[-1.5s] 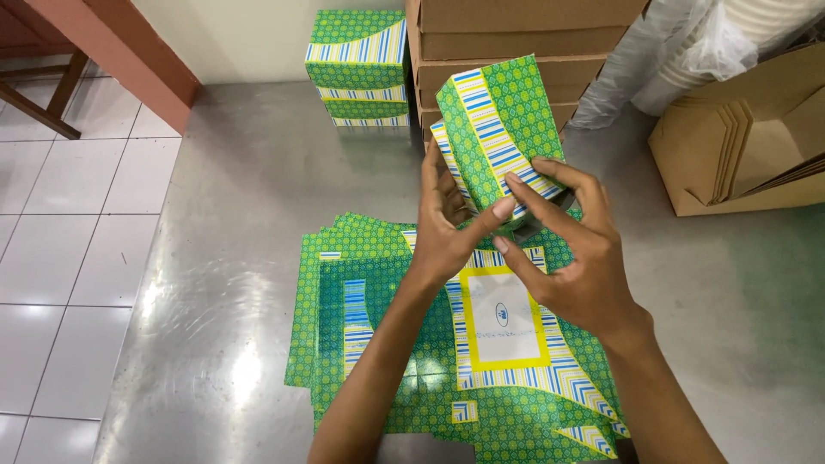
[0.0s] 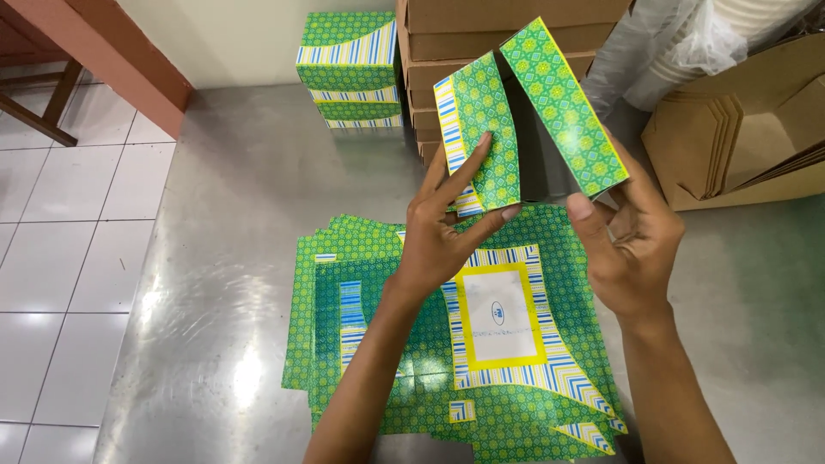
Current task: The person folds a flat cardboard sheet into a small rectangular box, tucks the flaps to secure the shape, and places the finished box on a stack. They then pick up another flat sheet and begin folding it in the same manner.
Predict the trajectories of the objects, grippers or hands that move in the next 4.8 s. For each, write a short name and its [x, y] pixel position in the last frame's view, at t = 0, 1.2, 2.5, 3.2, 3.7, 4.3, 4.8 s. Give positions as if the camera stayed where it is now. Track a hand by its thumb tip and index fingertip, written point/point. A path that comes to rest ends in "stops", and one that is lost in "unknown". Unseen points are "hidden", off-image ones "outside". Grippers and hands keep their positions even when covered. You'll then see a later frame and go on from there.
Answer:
green patterned cardboard box: [522, 129] [496, 140] [485, 171] [456, 182] [453, 181] [483, 159] [496, 154]
left hand: [513, 213]/[488, 142] [495, 199]/[466, 129] [444, 172]/[411, 123] [416, 163]/[391, 127] [453, 173]/[400, 132] [472, 246]/[426, 116] [494, 207]/[463, 127]
right hand: [575, 197]/[597, 135] [541, 209]/[563, 149] [526, 221]/[539, 165] [482, 258]/[499, 185] [454, 260]/[465, 209] [519, 220]/[540, 170] [566, 199]/[561, 161]

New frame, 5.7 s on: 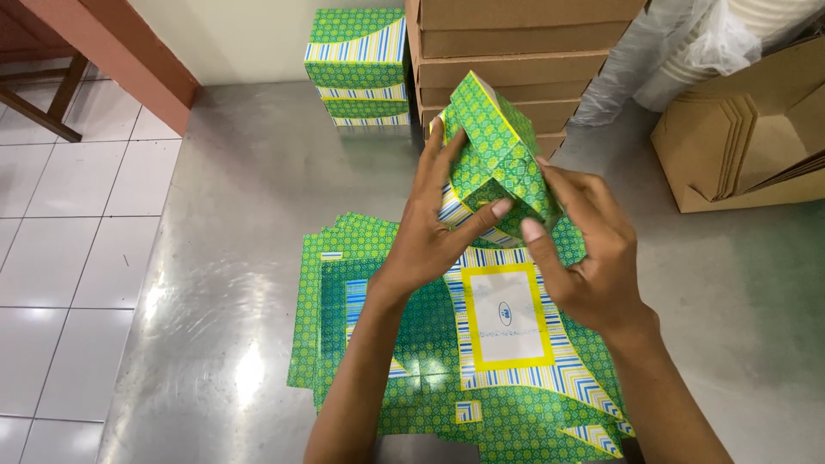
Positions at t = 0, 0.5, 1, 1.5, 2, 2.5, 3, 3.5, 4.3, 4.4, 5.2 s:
green patterned cardboard box: [495, 162] [504, 160] [501, 149] [510, 149] [479, 176] [406, 205] [329, 68] [335, 13] outside stops
left hand: [503, 207]/[461, 129] [462, 217]/[443, 117] [468, 193]/[434, 110] [525, 236]/[442, 108] [434, 168]/[379, 108] [300, 162]/[347, 178] [289, 178]/[311, 175] [288, 178]/[314, 167] [300, 174]/[319, 167] [301, 173]/[320, 166] [414, 226]/[400, 194]
right hand: [531, 222]/[541, 163] [506, 242]/[516, 188] [554, 220]/[585, 140] [529, 222]/[552, 148] [511, 235]/[531, 157] [440, 249]/[461, 191] [372, 93]/[376, 85] [366, 86]/[387, 64] [344, 63]/[358, 37] [335, 89]/[350, 54] [525, 272]/[522, 244]

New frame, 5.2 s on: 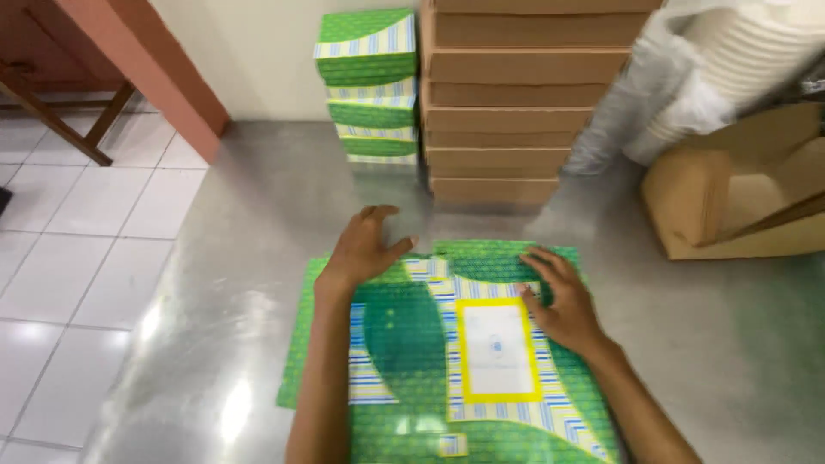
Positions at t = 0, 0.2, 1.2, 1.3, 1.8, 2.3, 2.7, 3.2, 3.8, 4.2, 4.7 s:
flat green patterned cardboard sheet: [446, 365] [446, 365] [454, 351] [452, 350] [451, 341] [461, 343] [456, 342] [466, 335] [480, 355] [633, 412] [460, 385]
left hand: [411, 242]/[397, 210] [472, 296]/[467, 240] [487, 268]/[485, 253] [489, 265]/[489, 251] [483, 240]/[492, 232] [488, 238]/[497, 231] [490, 227]/[503, 226] [480, 217]/[494, 209] [469, 281]/[468, 261] [554, 250]/[530, 199] [356, 275]/[352, 249]
right hand: [522, 289]/[519, 261] [530, 274]/[524, 253] [583, 256]/[572, 233] [585, 255]/[572, 233] [606, 271]/[593, 253] [578, 281]/[591, 254] [586, 288]/[575, 261] [603, 290]/[584, 270] [620, 293]/[604, 264] outside/[770, 413] [368, 443]/[380, 381]

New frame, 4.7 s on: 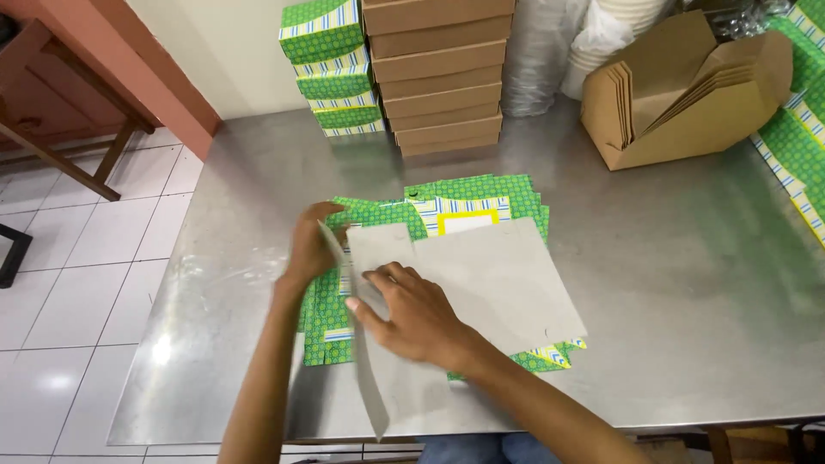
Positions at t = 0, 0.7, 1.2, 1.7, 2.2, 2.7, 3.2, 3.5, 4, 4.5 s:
flat green patterned cardboard sheet: [438, 303] [436, 296] [433, 297] [434, 297] [432, 298] [434, 296] [431, 302] [415, 304] [380, 308] [388, 283]
left hand: [348, 231]/[343, 207] [391, 303]/[381, 266] [401, 303]/[368, 266] [478, 326]/[458, 278] [366, 320]/[332, 284] [368, 319]/[318, 291] [368, 329]/[337, 292] [400, 321]/[380, 280] [460, 297]/[440, 233] [465, 296]/[445, 237]
right hand: [352, 305]/[364, 280] [393, 295]/[393, 255] [497, 283]/[504, 241] [502, 284]/[504, 243] [516, 275]/[544, 239] [547, 271]/[556, 242] [552, 266]/[558, 249] [530, 268]/[531, 251] [471, 249]/[495, 263] [493, 230]/[505, 255]

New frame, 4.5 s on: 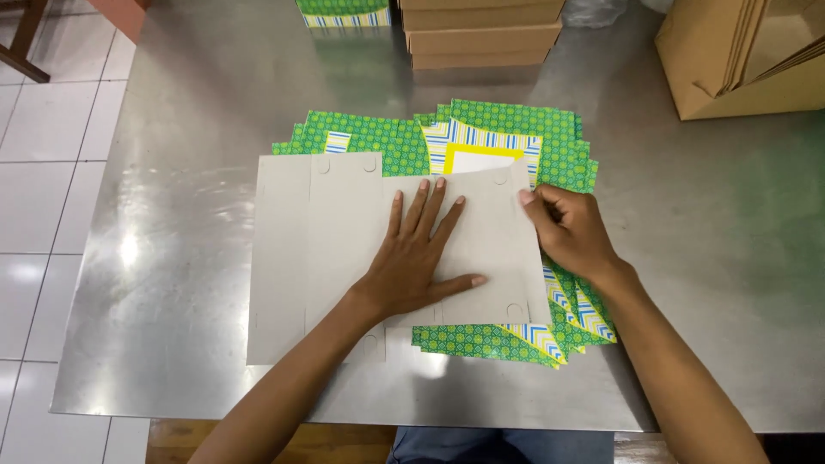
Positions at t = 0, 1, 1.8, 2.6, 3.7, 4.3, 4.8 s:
left hand: [485, 281]/[465, 201] [501, 293]/[492, 224] [499, 293]/[492, 220] [498, 294]/[493, 221] [497, 290]/[493, 222] [496, 287]/[493, 221] [487, 257]/[465, 192]
right hand: [527, 197]/[537, 231] [509, 194]/[523, 159] [496, 307]/[499, 183] [506, 226]/[513, 164] [508, 193]/[514, 173] [504, 273]/[512, 188] [523, 263]/[498, 229]

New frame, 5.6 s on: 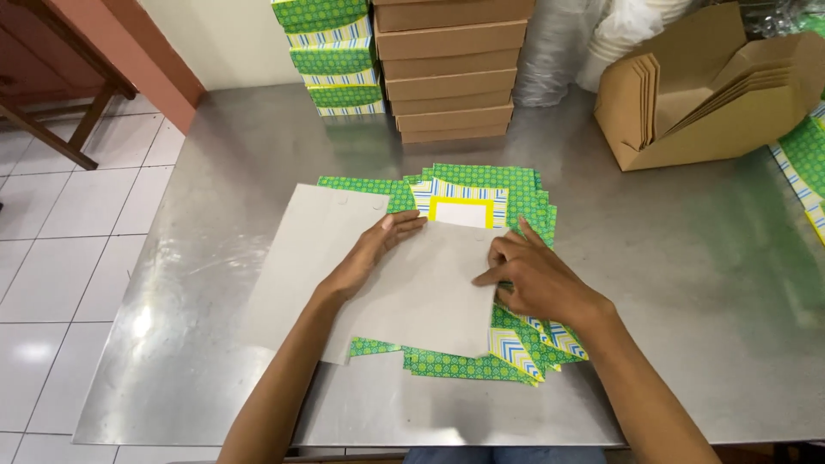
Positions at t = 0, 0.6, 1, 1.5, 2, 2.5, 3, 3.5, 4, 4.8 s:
flat green patterned cardboard sheet: [380, 277] [444, 237] [429, 240] [405, 267] [387, 279] [381, 280] stops
left hand: [388, 213]/[418, 211] [304, 212]/[387, 225] [263, 182]/[335, 184] [356, 218]/[334, 187] [475, 328]/[476, 270] [478, 320]/[479, 260] [480, 331]/[478, 272] [481, 330]/[478, 265] [480, 345]/[478, 266] [480, 349]/[474, 262]
right hand: [502, 288]/[484, 286] [564, 209]/[564, 210] [544, 213]/[540, 213] [500, 280]/[520, 283] [514, 243]/[508, 259] [484, 262]/[480, 244] [495, 244]/[498, 221] [486, 263]/[493, 218] [473, 328]/[483, 219] [488, 232]/[494, 212]

